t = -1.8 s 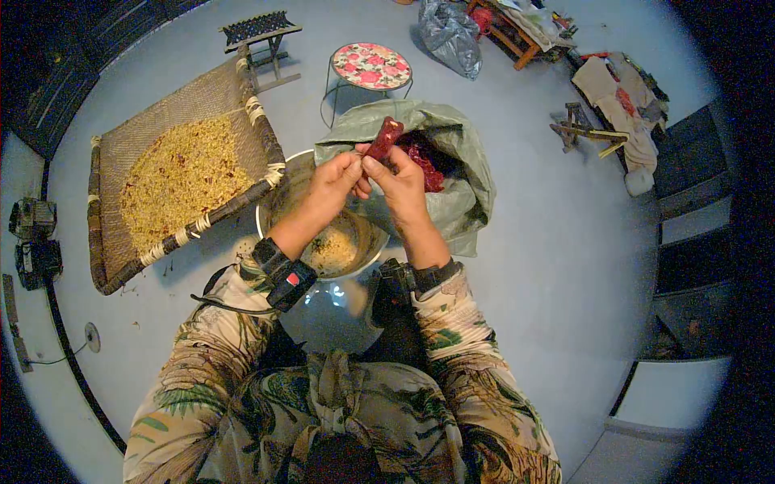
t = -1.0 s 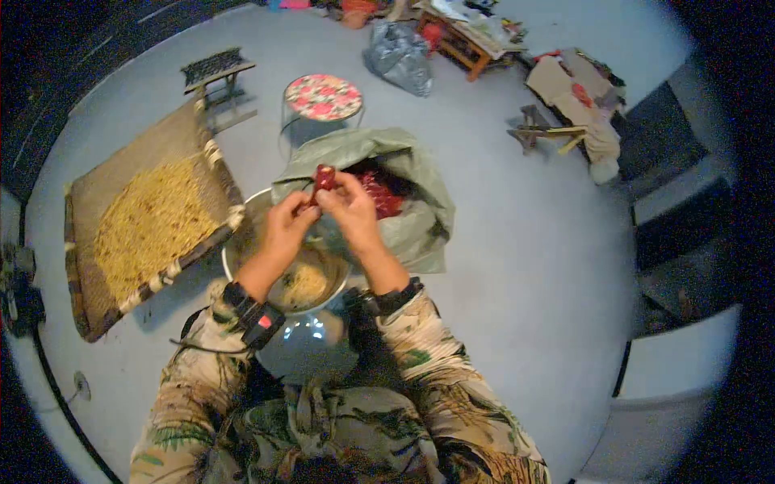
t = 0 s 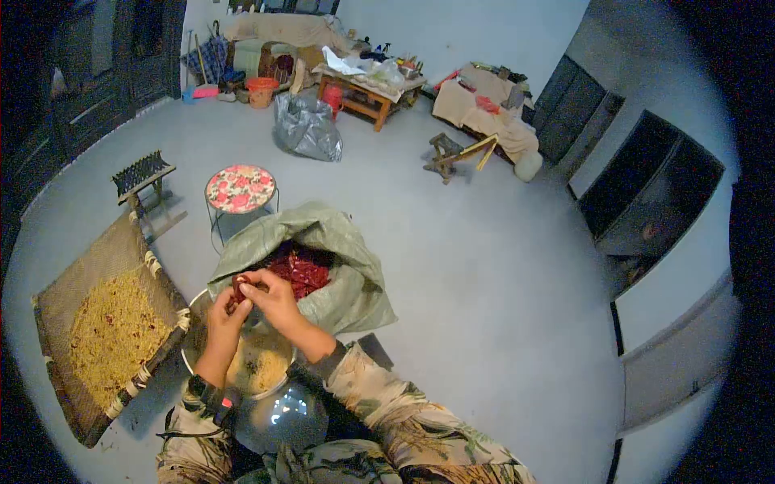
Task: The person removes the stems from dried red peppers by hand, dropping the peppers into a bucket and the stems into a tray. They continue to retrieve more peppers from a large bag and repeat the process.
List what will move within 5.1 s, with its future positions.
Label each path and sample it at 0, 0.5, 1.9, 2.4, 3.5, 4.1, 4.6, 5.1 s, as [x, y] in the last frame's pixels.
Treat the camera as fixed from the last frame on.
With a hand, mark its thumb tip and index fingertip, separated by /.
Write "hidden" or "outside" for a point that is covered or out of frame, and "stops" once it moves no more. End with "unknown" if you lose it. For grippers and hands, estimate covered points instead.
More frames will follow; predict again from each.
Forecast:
green woven sack of peppers: [309, 269] [309, 269] [309, 269] [309, 269] [309, 269] [309, 269] [309, 269] [291, 273]
dried red pepper: [239, 290] [235, 289] [245, 285] [255, 274] hidden hidden hidden hidden
left hand: [248, 301]/[246, 293] [238, 299]/[239, 295] [241, 299]/[242, 295] [243, 299]/[243, 295] [246, 299]/[249, 300] [250, 300]/[251, 302] stops
right hand: [244, 285]/[243, 279] [240, 289]/[243, 283] [250, 280]/[252, 280] [246, 282]/[244, 277] [305, 276]/[313, 263] [296, 266]/[297, 258] [294, 268]/[294, 256] [325, 257]/[333, 253]

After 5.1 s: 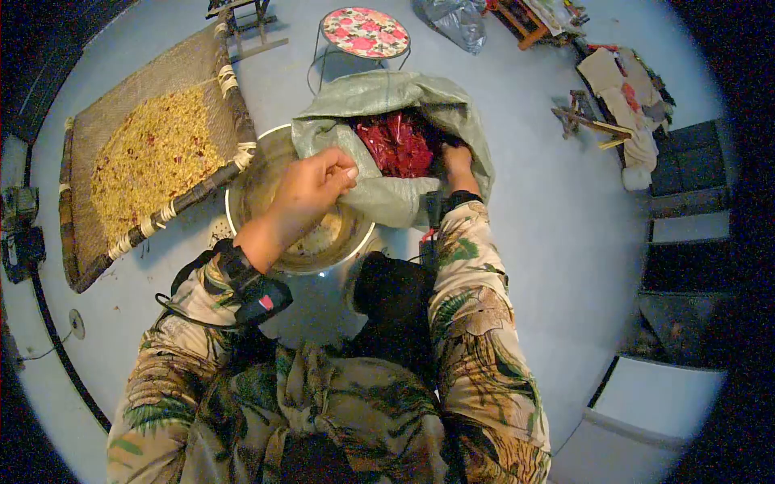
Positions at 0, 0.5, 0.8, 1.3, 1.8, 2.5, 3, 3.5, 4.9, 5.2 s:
left hand: [354, 174]/[351, 175] [359, 188]/[355, 183] [361, 189]/[360, 182] [365, 193]/[362, 186] [367, 197]/[366, 187] [365, 181]/[361, 178] [352, 172]/[348, 169] [339, 164]/[334, 160] [334, 154]/[332, 126] [336, 150]/[330, 122]
right hand: [441, 145]/[450, 145] [467, 91]/[474, 86] [435, 132]/[441, 125] [438, 130]/[447, 125] [437, 142]/[439, 134] [423, 124]/[422, 122] [419, 131]/[426, 124] [365, 151]/[381, 143] [337, 161]/[348, 126] [334, 158]/[347, 124]

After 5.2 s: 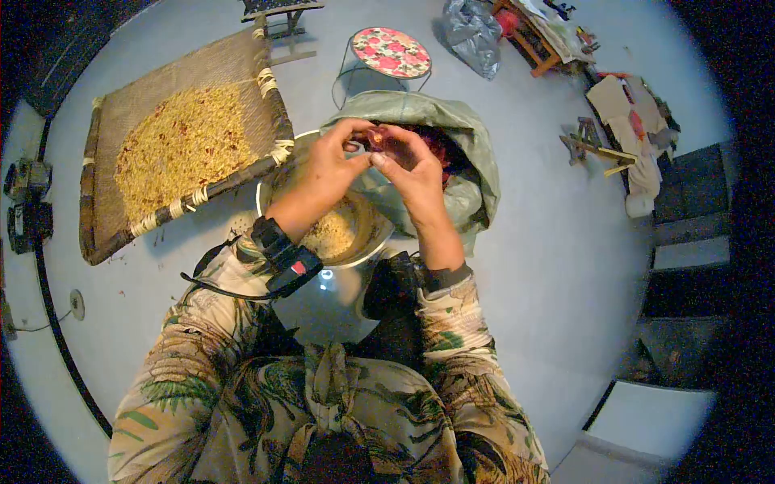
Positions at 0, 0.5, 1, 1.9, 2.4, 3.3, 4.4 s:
dried red pepper: [378, 139] [361, 137] [359, 143] [354, 136] [357, 136] [360, 136] [377, 136]
left hand: [375, 152]/[372, 128] [365, 140]/[358, 127] [361, 138]/[356, 127] [358, 137]/[349, 124] [367, 137]/[352, 115] [373, 155]/[352, 104] [365, 153]/[363, 107]
right hand: [375, 157]/[386, 131] [366, 156]/[363, 151] [364, 153]/[352, 154] [351, 162]/[346, 161] [366, 157]/[367, 154] [365, 159]/[366, 143] [389, 146]/[391, 142]

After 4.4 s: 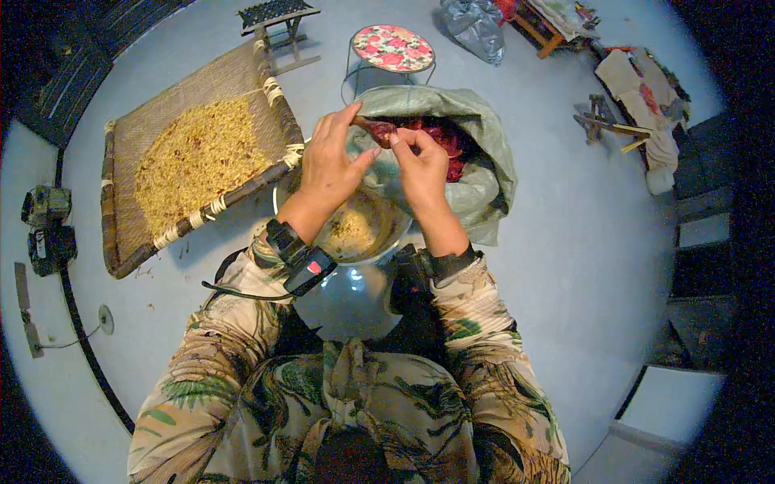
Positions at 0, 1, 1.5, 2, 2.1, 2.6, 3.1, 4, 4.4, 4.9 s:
dried red pepper: [379, 131] [372, 146] [369, 139] [371, 150] [372, 150] [368, 156] [373, 149] [373, 137] [377, 133] [381, 125]
left hand: [369, 148]/[360, 104] [368, 142]/[361, 117] [364, 139]/[357, 118] [370, 148]/[366, 126] [369, 148]/[365, 124] [368, 149]/[363, 125] [362, 140]/[352, 120] [366, 137]/[356, 119] [360, 137]/[353, 121] [355, 131]/[356, 117]
right hand: [393, 139]/[395, 135] [385, 142]/[380, 145] [386, 139]/[385, 138] [383, 144]/[387, 142] [384, 145]/[388, 142] [382, 150]/[384, 150] [389, 138]/[381, 142] [386, 144]/[389, 141] [396, 134]/[390, 138] [409, 130]/[405, 130]

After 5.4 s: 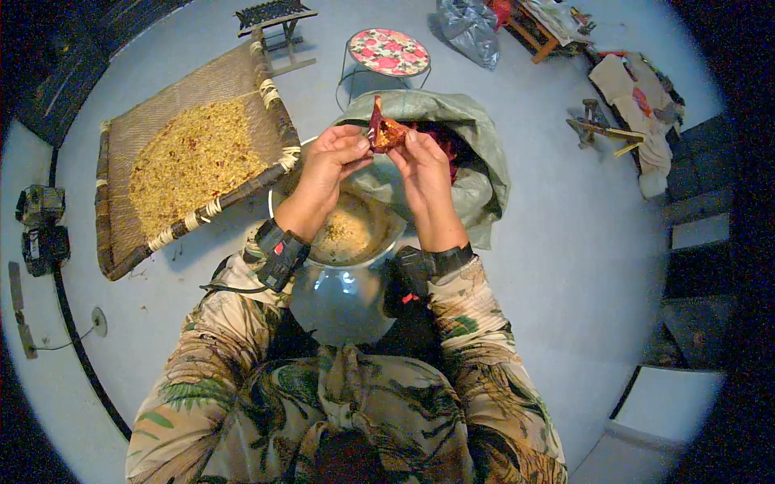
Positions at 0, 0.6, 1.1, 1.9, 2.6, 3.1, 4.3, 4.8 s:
dried red pepper: [385, 132] [429, 138] hidden hidden hidden hidden hidden hidden
dried red pepper: hidden hidden hidden hidden hidden [420, 138] [439, 144] hidden
left hand: [363, 140]/[358, 130] [363, 146]/[361, 140] [365, 151]/[364, 145] [376, 160]/[376, 155] [383, 166]/[382, 160] stops
right hand: [413, 133]/[408, 134] [450, 128]/[446, 129] [427, 145]/[428, 139] [430, 152]/[441, 134] [431, 152]/[440, 135] [427, 141]/[427, 135] [447, 136]/[432, 139] [446, 146]/[448, 148]

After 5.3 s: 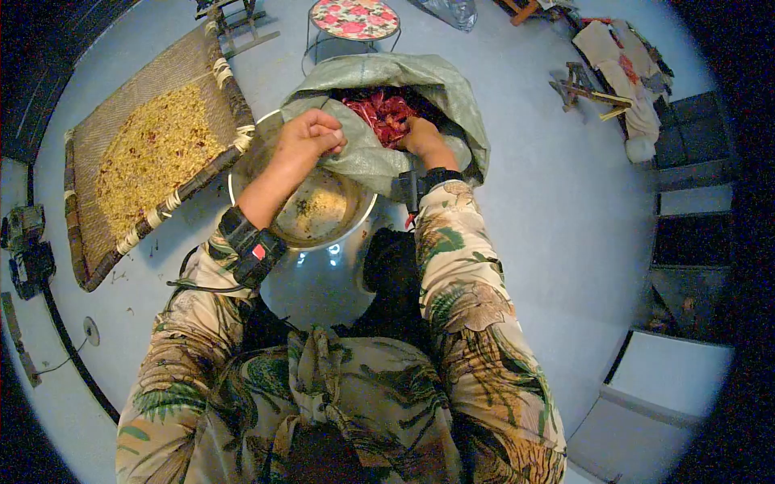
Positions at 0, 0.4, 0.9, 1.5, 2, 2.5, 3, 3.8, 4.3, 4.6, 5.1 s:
right hand: [397, 143]/[404, 127] [408, 114]/[408, 103] [413, 102]/[415, 96] [390, 139]/[398, 124] [406, 110]/[410, 116] [414, 100]/[412, 107] [420, 95]/[419, 102] [388, 139]/[392, 123] [390, 113]/[398, 104] [403, 108]/[410, 95] [411, 150]/[423, 140]

